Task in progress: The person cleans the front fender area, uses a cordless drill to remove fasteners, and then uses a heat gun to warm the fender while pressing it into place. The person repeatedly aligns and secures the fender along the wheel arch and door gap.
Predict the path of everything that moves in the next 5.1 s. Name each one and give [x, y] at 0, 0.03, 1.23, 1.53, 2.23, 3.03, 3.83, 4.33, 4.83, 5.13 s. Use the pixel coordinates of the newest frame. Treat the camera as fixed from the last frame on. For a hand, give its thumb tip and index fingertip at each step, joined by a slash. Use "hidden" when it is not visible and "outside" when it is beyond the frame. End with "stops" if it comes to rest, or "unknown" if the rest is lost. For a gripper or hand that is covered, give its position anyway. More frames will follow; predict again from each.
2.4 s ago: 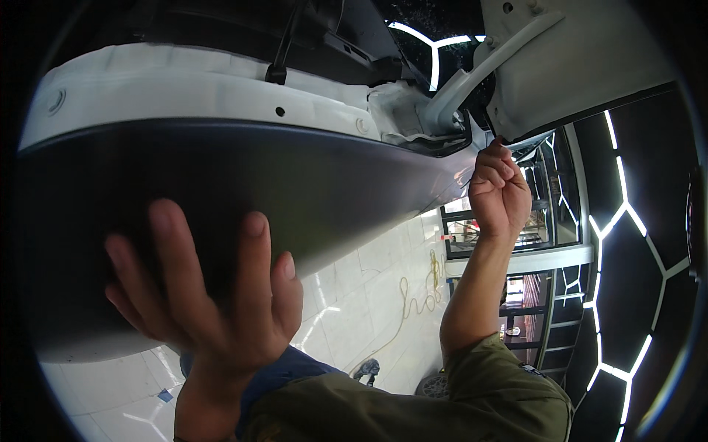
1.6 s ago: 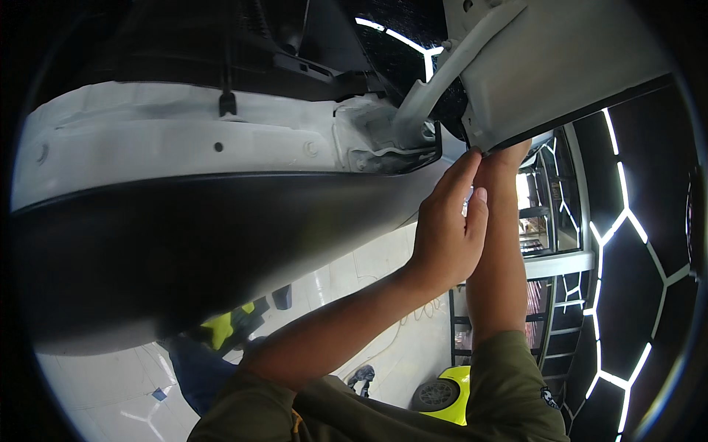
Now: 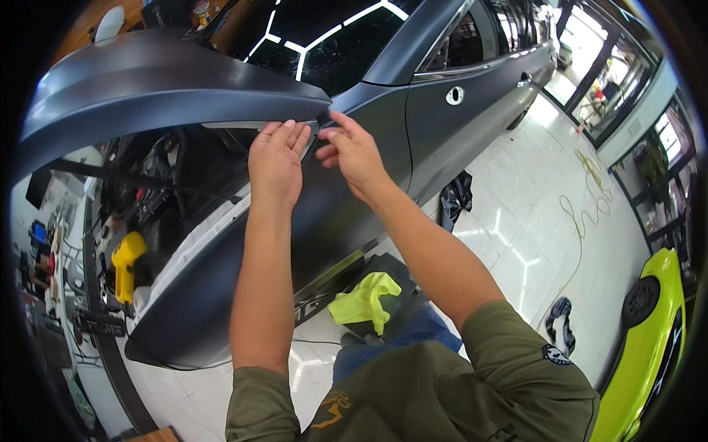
matte grey car hood: [155, 80] [160, 76] [164, 69] [186, 71] [181, 77] [172, 87] [167, 86] [168, 86] [169, 99] [195, 92]
left hand: [285, 122]/[293, 113] [290, 119]/[299, 112] [280, 194]/[262, 186] [285, 192]/[269, 184] [281, 194]/[270, 184] [278, 199]/[264, 190] [279, 197]/[258, 187] [277, 197]/[259, 188] [273, 194]/[255, 189] [272, 185]/[258, 168]
right hand: [336, 132]/[336, 118] [336, 129]/[335, 115] [323, 154]/[332, 117] [332, 135]/[327, 124] [328, 121]/[317, 128] [335, 119]/[323, 120] [340, 113]/[317, 117] [331, 122]/[320, 126] [386, 206]/[385, 218] [380, 295]/[381, 283]

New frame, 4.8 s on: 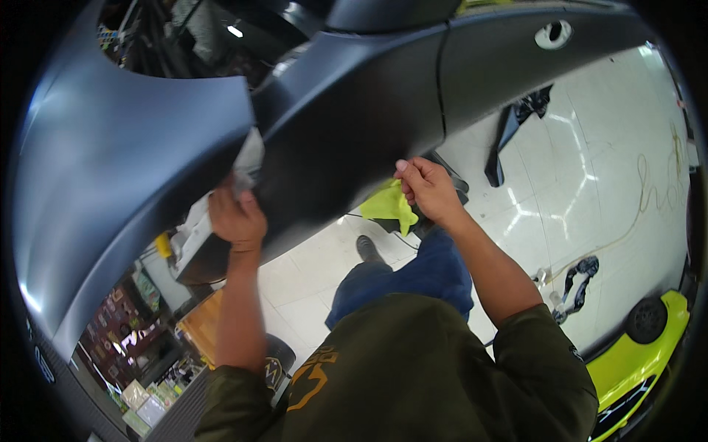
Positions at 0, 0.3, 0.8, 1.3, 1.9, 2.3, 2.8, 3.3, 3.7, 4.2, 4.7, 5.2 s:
matte grey car hood: [100, 160] [117, 113] [86, 175] [67, 246] stops
neon yellow microfiber cloth: [389, 206] [395, 198] [329, 257] [270, 304] [212, 239] [213, 228] stops
yellow heat gun: [164, 244] [164, 244] [164, 244] [164, 244] [147, 231] [134, 242] [129, 258] [142, 234] [145, 229] [148, 228] stops
blue and black cordless drill: hidden hidden hidden [171, 199] [171, 199] [171, 199] [189, 179] [137, 231] [168, 296] [234, 253] [224, 226] [220, 232]
left hand: [246, 187]/[231, 171] [238, 187]/[220, 167] [330, 277]/[324, 256] [189, 271]/[177, 255] [158, 242]/[147, 225] [137, 271]/[137, 257] [137, 274]/[135, 265] [145, 248]/[144, 234] [148, 243]/[145, 228] [151, 241]/[147, 227] [152, 239]/[150, 224] [150, 236]/[149, 220]
right hand: [398, 166]/[398, 175] [408, 201]/[413, 186] [350, 260]/[353, 254] [254, 288]/[258, 282] [199, 244]/[200, 220] [178, 234]/[173, 217] [189, 200]/[180, 184] [140, 253]/[127, 238] [173, 311]/[144, 303] [223, 269]/[203, 257] [212, 260]/[200, 250] [206, 255]/[190, 249]

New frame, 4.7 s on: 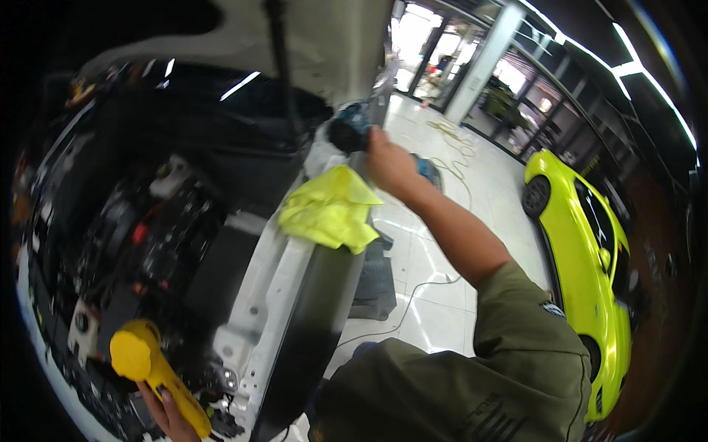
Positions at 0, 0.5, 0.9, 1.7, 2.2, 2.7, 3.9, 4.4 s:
yellow heat gun: [147, 362] [144, 358] [147, 362] [139, 367] [146, 398] outside [281, 346] [355, 198]
blue and black cordless drill: [371, 144] [373, 144] [363, 149] [369, 155] [378, 155] [185, 286] hidden [190, 284]
left hand: [159, 389]/[142, 374] [154, 384]/[137, 370] [159, 385]/[139, 372] [158, 409]/[140, 391] [170, 440]/[147, 421] unknown
right hand: [378, 157]/[379, 133] [372, 158]/[373, 135] [371, 163]/[369, 141] [374, 162]/[371, 143] [388, 169]/[382, 143] [232, 287]/[187, 255] [301, 291]/[275, 271] [448, 231]/[440, 222]

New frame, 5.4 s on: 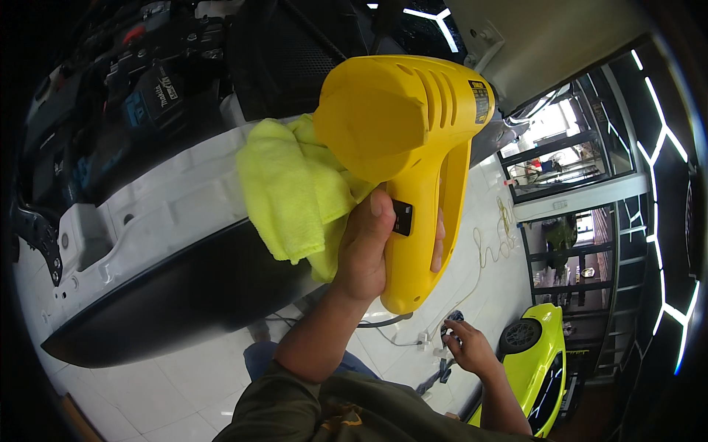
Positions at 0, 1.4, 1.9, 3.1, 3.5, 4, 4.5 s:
matte grey car hood: [548, 44] [548, 44] [548, 44] outside outside outside outside
yellow heat gun: [407, 144] [398, 138] [428, 293] [506, 204] [510, 203] [501, 190] [509, 202]
left hand: [355, 194]/[432, 178] [340, 182]/[412, 168] [426, 385]/[434, 313] [463, 84]/[454, 57] [480, 78]/[464, 61] [471, 91]/[465, 70] [463, 85]/[469, 67]
right hand: [448, 338]/[449, 324] [454, 310]/[455, 292] [505, 211]/[493, 195] [513, 220]/[501, 215] [517, 221]/[504, 214] [507, 207]/[495, 203] [516, 223]/[504, 214]

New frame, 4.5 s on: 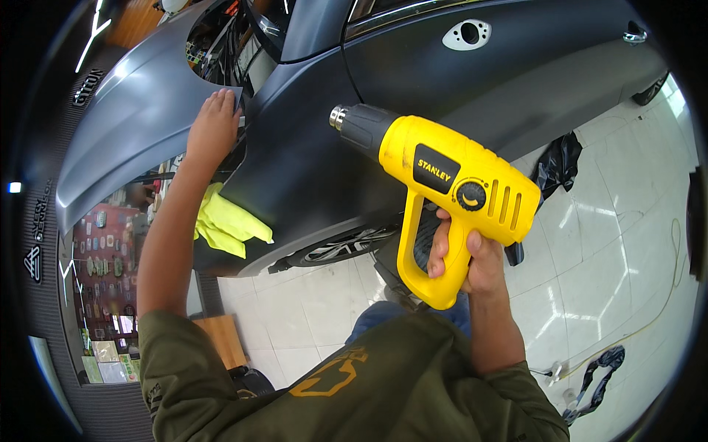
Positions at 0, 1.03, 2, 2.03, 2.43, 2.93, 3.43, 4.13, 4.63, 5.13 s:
matte grey car hood: [133, 116] [133, 125] [132, 95] [132, 92] [137, 80] [148, 60] [147, 55] [160, 40] stops
yellow heat gun: [448, 182] [359, 204] [326, 89] [330, 92] [603, 216] [569, 345] [549, 320] [543, 331] [541, 334] [537, 342]
left hand: [235, 109]/[228, 92] [225, 112]/[228, 97] [226, 89]/[234, 85] [227, 91]/[236, 87] [234, 105]/[249, 97] [238, 111]/[253, 104] [246, 114]/[253, 109] [242, 98]/[252, 93] [239, 99]/[250, 95] [242, 105]/[242, 106]
right hand: [474, 237]/[444, 213] [385, 243]/[355, 232] [343, 119]/[335, 125] [349, 121]/[340, 129] [622, 271]/[589, 254] [568, 372]/[545, 364] [548, 350]/[524, 349] [541, 358]/[520, 357] [539, 363]/[518, 360] [537, 368]/[515, 365]

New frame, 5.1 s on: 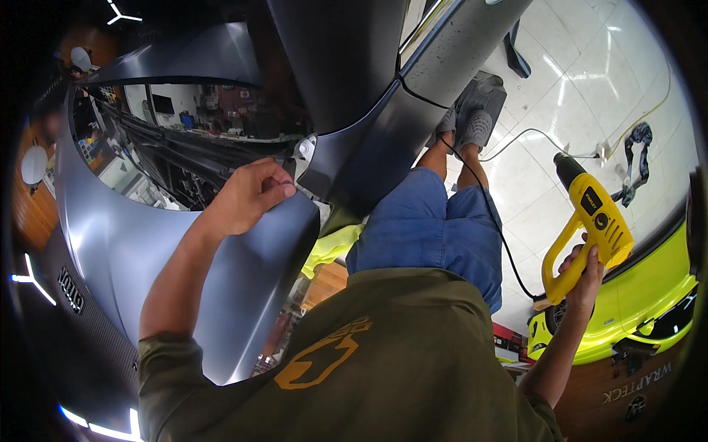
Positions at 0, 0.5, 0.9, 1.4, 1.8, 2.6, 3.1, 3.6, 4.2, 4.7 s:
matte grey car hood: [127, 249] [129, 244] [131, 244] [136, 242] [163, 266] [204, 309] [235, 295] [269, 278] stops
yellow heat gun: [593, 221] [596, 223] [597, 221] [600, 219] [612, 193] [584, 236] [358, 259] [314, 253] [319, 244] [320, 241]
left hand: [291, 191]/[284, 188] [281, 172]/[293, 170] [279, 177]/[288, 184] [291, 175]/[270, 189] [282, 159]/[283, 181] [288, 178]/[266, 158] [334, 278]/[330, 273] [307, 268]/[300, 264] [310, 262]/[302, 258] [311, 261]/[302, 258]
right hand: [596, 243]/[584, 234] [599, 246]/[588, 234] [599, 246]/[587, 234] [601, 245]/[590, 232] [609, 227]/[602, 202] [556, 281]/[567, 240] [391, 270]/[373, 271] [341, 260]/[331, 258] [347, 255]/[335, 252] [347, 253]/[336, 251]

